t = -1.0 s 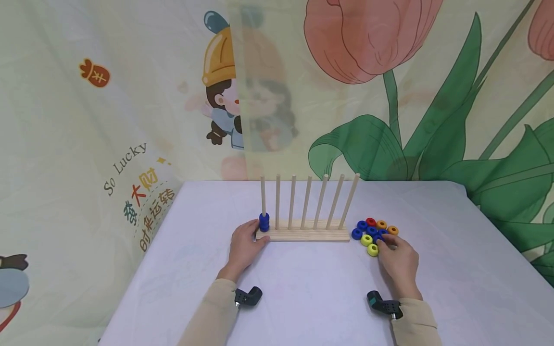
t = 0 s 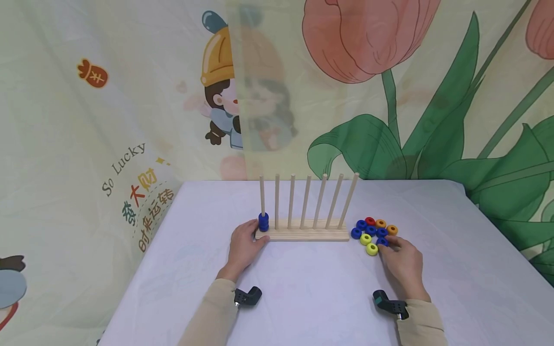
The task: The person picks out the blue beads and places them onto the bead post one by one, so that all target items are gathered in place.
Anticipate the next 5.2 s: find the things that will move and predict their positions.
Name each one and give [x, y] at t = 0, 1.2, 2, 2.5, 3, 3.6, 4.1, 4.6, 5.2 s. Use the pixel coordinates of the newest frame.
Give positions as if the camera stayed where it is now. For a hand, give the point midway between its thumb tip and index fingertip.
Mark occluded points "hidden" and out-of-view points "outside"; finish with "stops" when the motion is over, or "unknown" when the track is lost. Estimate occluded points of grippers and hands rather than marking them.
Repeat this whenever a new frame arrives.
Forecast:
blue bead: [383, 242] [374, 231] [351, 219] [326, 202] [299, 190] [275, 174] [264, 172] [261, 175] [263, 213]
right hand: [385, 243] [373, 232] [348, 220] [322, 203] [295, 192] [271, 174] [260, 171] stops

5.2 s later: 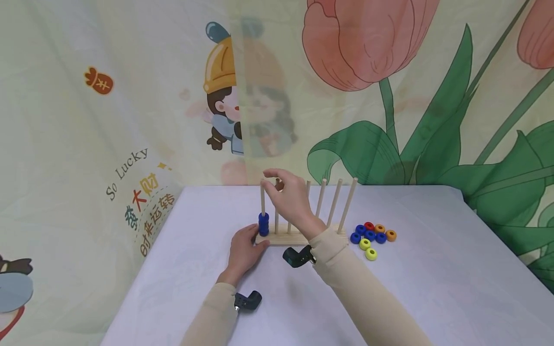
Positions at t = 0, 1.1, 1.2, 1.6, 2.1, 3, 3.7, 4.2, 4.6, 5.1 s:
right hand: [261, 178] [319, 237] [326, 239] [344, 241] [352, 240] [361, 239] [352, 237] stops

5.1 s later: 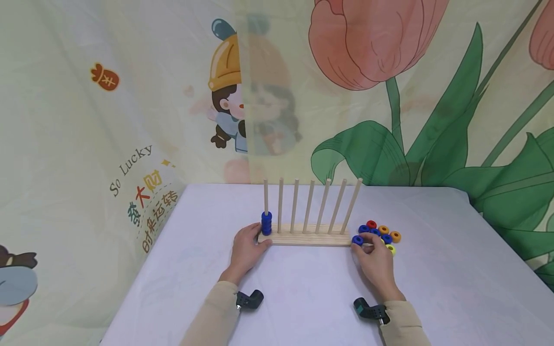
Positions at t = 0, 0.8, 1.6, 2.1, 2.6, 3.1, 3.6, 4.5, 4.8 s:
blue bead: [357, 240] [342, 244] [324, 240] [309, 231] [295, 218] [283, 203] [273, 188] [266, 177] [266, 180]
right hand: [357, 241] [338, 245] [319, 242] [304, 233] [290, 219] [280, 204] [270, 187] [263, 176] [262, 180]

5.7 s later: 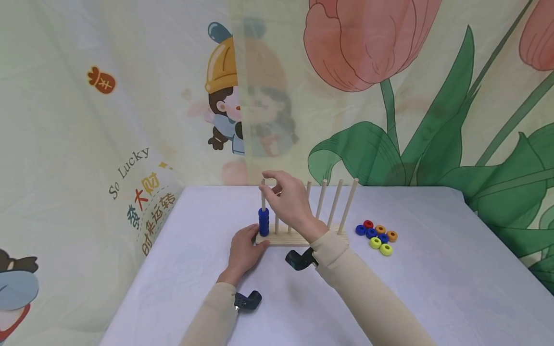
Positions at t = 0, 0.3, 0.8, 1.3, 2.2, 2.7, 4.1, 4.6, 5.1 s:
right hand: [260, 181] [270, 194] [297, 229] [319, 239] [356, 237] [387, 234] [382, 240] [383, 243] [386, 237]

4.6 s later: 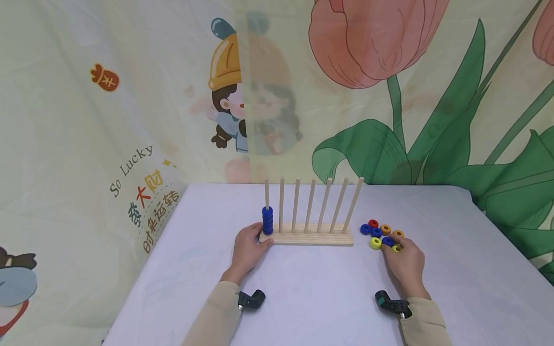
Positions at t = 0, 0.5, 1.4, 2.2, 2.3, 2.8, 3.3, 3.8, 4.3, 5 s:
blue bead: [389, 241] [393, 236] [371, 237] [335, 247] [334, 249] [322, 252] [313, 247] [303, 236] [284, 219] [270, 197]
right hand: [389, 243] [392, 237] [369, 237] [332, 248] [330, 249] [318, 253] [309, 250] [299, 238] [280, 220] [267, 197]

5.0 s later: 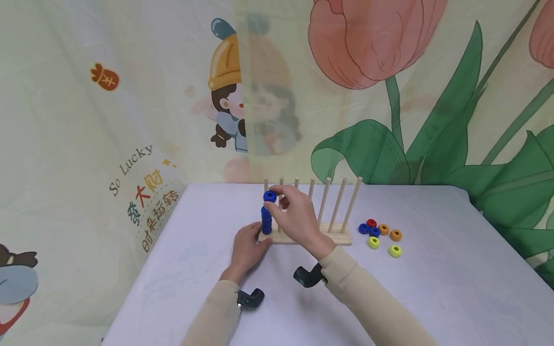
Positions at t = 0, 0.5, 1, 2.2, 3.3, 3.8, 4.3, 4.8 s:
blue bead: [269, 196] [270, 177] [265, 175] [266, 204] stops
right hand: [267, 196] [265, 177] [261, 175] [288, 195] [338, 229] [354, 232] [374, 232] [372, 231]

